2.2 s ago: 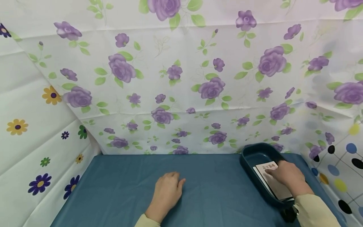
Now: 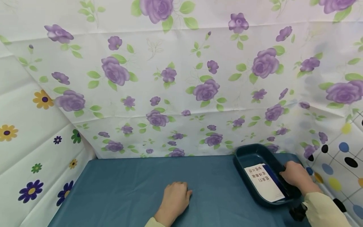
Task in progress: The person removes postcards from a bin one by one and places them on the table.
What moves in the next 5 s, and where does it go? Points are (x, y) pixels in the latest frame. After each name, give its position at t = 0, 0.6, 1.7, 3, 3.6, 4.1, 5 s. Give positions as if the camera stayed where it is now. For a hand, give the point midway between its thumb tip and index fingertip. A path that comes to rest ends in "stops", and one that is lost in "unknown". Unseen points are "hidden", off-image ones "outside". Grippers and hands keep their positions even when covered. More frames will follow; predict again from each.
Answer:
dark teal plastic bin: (267, 175) (250, 177) (243, 177) (240, 178) stops
white postcard with red characters: (264, 182) (246, 185) (241, 186) (242, 184) (234, 167) (192, 160) (189, 172)
blue postcard with white characters: (273, 178) (257, 184) (243, 192) stops
left hand: (188, 191) (188, 183) (234, 178) (232, 171) (225, 160) (184, 151) (180, 163)
right hand: (278, 171) (265, 177) (257, 180) (253, 182) (254, 179) stops

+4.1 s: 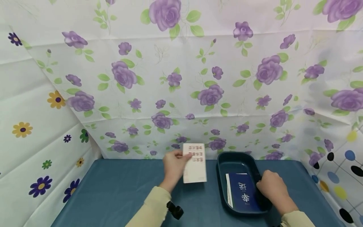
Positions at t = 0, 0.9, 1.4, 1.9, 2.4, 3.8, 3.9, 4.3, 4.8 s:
white postcard with red characters: (195, 163) (192, 175) (203, 177) stops
blue postcard with white characters: (243, 192) (243, 192) (243, 192) (243, 192) (243, 192) (247, 184) (247, 184) (245, 181) (244, 182)
left hand: (187, 153) (183, 165) (193, 169) (193, 171) (192, 171) (238, 180) (237, 181) stops

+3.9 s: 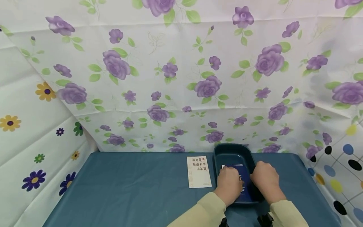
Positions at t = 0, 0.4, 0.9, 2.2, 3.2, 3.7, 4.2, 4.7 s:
blue postcard with white characters: (243, 182) (242, 180) (243, 180) hidden (198, 152) (186, 162) (188, 169) (190, 170)

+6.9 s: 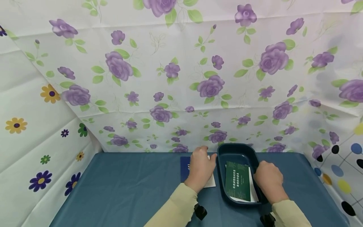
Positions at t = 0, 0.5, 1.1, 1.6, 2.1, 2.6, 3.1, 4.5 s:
green postcard with small text: (238, 182) (242, 183) (241, 175) (244, 177) (245, 177) (247, 177) (247, 177) (197, 147)
left hand: (210, 150) (236, 165) (236, 179) (236, 180) (234, 177) (234, 175) (235, 174) (189, 147)

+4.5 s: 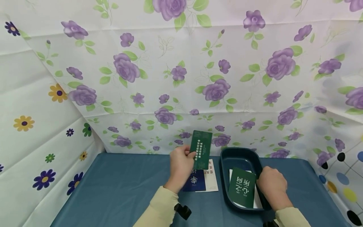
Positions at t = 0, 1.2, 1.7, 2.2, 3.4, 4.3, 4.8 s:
green postcard with small text: (200, 150) (184, 169) (186, 172) (188, 173) stops
left hand: (193, 150) (175, 167) (177, 169) (178, 172) (178, 174) (179, 175) (191, 162)

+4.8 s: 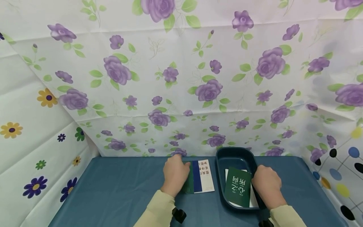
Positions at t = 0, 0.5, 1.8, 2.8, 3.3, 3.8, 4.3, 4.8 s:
green postcard with large characters: (238, 187) (238, 187) (241, 180) (244, 186) (244, 182) (235, 172) (211, 161) (184, 160)
left hand: (186, 163) (215, 160) (235, 182) (232, 182) (232, 178) (224, 168) (202, 159) (175, 156)

